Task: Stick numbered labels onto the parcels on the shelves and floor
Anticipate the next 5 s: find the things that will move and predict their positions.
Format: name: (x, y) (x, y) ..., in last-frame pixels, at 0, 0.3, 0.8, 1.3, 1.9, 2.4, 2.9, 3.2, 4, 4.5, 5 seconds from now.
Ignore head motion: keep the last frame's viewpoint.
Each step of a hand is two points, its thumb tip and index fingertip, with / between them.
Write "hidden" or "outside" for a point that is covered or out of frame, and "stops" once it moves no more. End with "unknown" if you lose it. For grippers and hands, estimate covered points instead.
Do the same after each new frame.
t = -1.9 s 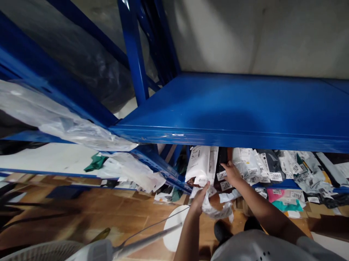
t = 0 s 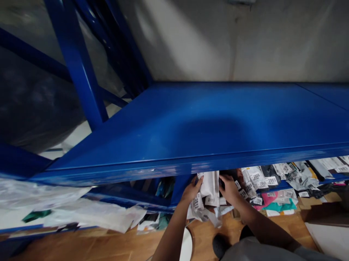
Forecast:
strip of numbered labels: (200, 210) (203, 213) (217, 237) (233, 214) (223, 211) (217, 207) (218, 208) (218, 208) (216, 206) (215, 208) (205, 226)
puffy white parcel: (207, 185) (208, 184) (211, 183) (211, 183) (209, 183) (206, 181) (203, 179) (201, 178) (196, 189) stops
left hand: (201, 177)/(197, 175) (201, 182)/(196, 179) (208, 224)/(203, 216) (228, 220)/(221, 205) (218, 207)/(220, 210) (212, 199)/(214, 204) (212, 200)/(215, 197) (213, 202)/(216, 196) (209, 203)/(214, 202) (211, 198)/(213, 206) (203, 211)/(204, 217)
right hand: (220, 185)/(216, 177) (224, 179)/(220, 178) (225, 188)/(223, 187) (230, 217)/(233, 210) (222, 189)/(216, 185) unknown

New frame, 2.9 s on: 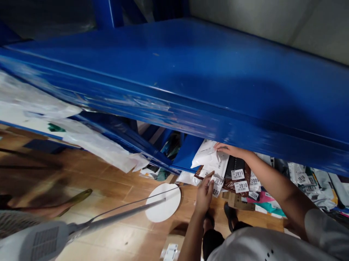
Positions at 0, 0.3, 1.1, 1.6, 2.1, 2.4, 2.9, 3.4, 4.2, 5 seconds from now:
strip of numbered labels: (216, 188) (216, 189) (215, 187) (213, 188) (200, 201) (199, 181) (194, 176) (197, 181) (196, 188) hidden
puffy white parcel: (209, 155) (207, 154) (201, 161) stops
flat white parcel: (218, 169) (218, 169) (218, 169) (218, 169) (215, 173) (219, 181) stops
white 2012 label: hidden hidden (215, 178) (215, 176) (220, 180) (218, 185) stops
white 2013 label: hidden hidden hidden hidden (204, 192) (205, 165) (197, 168) (201, 173) (202, 174) (206, 174)
left hand: (213, 180)/(216, 178) (213, 181)/(217, 176) (209, 181)/(213, 181) (212, 177)/(211, 185) (202, 186)/(200, 192) (200, 164)/(202, 168) (191, 166)/(194, 170) (197, 171)/(198, 175) (198, 179)/(195, 188) unknown

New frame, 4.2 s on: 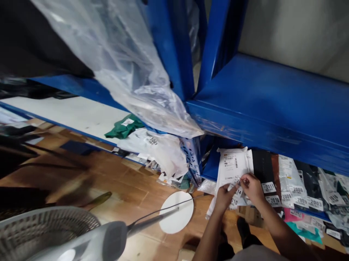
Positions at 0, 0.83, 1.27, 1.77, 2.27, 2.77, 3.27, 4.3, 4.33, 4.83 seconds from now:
strip of numbered labels: (234, 196) hidden hidden hidden (204, 257) (200, 241) (214, 198) (214, 202) (215, 203) (212, 207)
small white patterned parcel: hidden hidden hidden hidden (215, 220) (230, 185) (215, 176) (210, 172) stops

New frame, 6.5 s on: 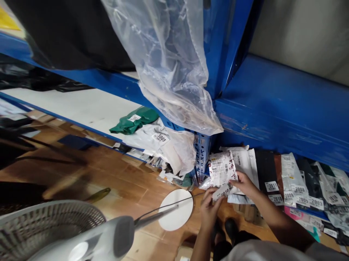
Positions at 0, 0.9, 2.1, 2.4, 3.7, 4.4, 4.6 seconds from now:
strip of numbered labels: (221, 193) hidden (268, 244) (306, 246) (279, 227) (259, 213) (256, 214)
small white patterned parcel: (222, 167) (216, 169) (215, 179) stops
right hand: (227, 181)/(226, 176) (221, 175)/(220, 164) (281, 246)/(274, 244) (335, 246)/(326, 241) (262, 215)/(260, 214) (257, 206)/(255, 206) (257, 203)/(255, 204)

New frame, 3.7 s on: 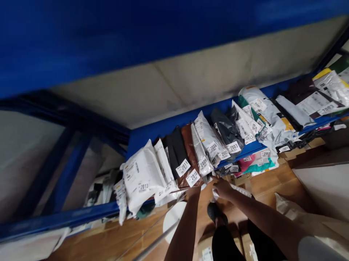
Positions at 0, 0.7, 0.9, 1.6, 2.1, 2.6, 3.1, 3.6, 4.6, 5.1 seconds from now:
strip of numbered labels: (236, 191) (214, 193) (213, 194) (210, 196) (209, 194) (211, 198) (201, 199) (205, 197) (204, 193) (197, 204)
right hand: (215, 194)/(213, 194) (209, 188)/(209, 189) (209, 185)/(209, 185) (207, 196)/(209, 192) (205, 180)/(207, 181) (208, 178)/(208, 176) (200, 182)/(200, 181) (196, 183)/(197, 181) (197, 177)/(197, 178) (195, 178)/(191, 177)

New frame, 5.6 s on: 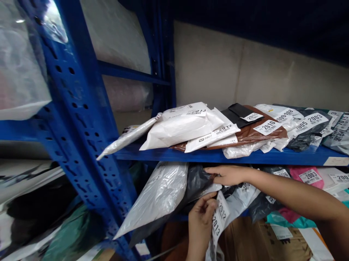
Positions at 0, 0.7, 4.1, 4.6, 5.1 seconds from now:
strip of numbered labels: (218, 226) (223, 222) hidden hidden (161, 243)
dark gray plastic parcel: (203, 185) (199, 186) (191, 192) (192, 177) (192, 177)
shiny silver-white parcel: (158, 196) (158, 196) hidden hidden (148, 200)
left hand: (219, 199)/(217, 197) (213, 188)/(209, 189) unknown

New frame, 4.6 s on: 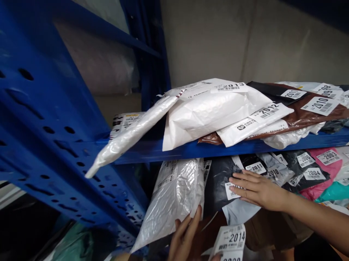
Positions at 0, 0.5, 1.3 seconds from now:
strip of numbered labels: hidden (216, 255) (201, 231)
right hand: (244, 197)/(231, 190) (202, 235)/(193, 221) (198, 193)/(191, 198)

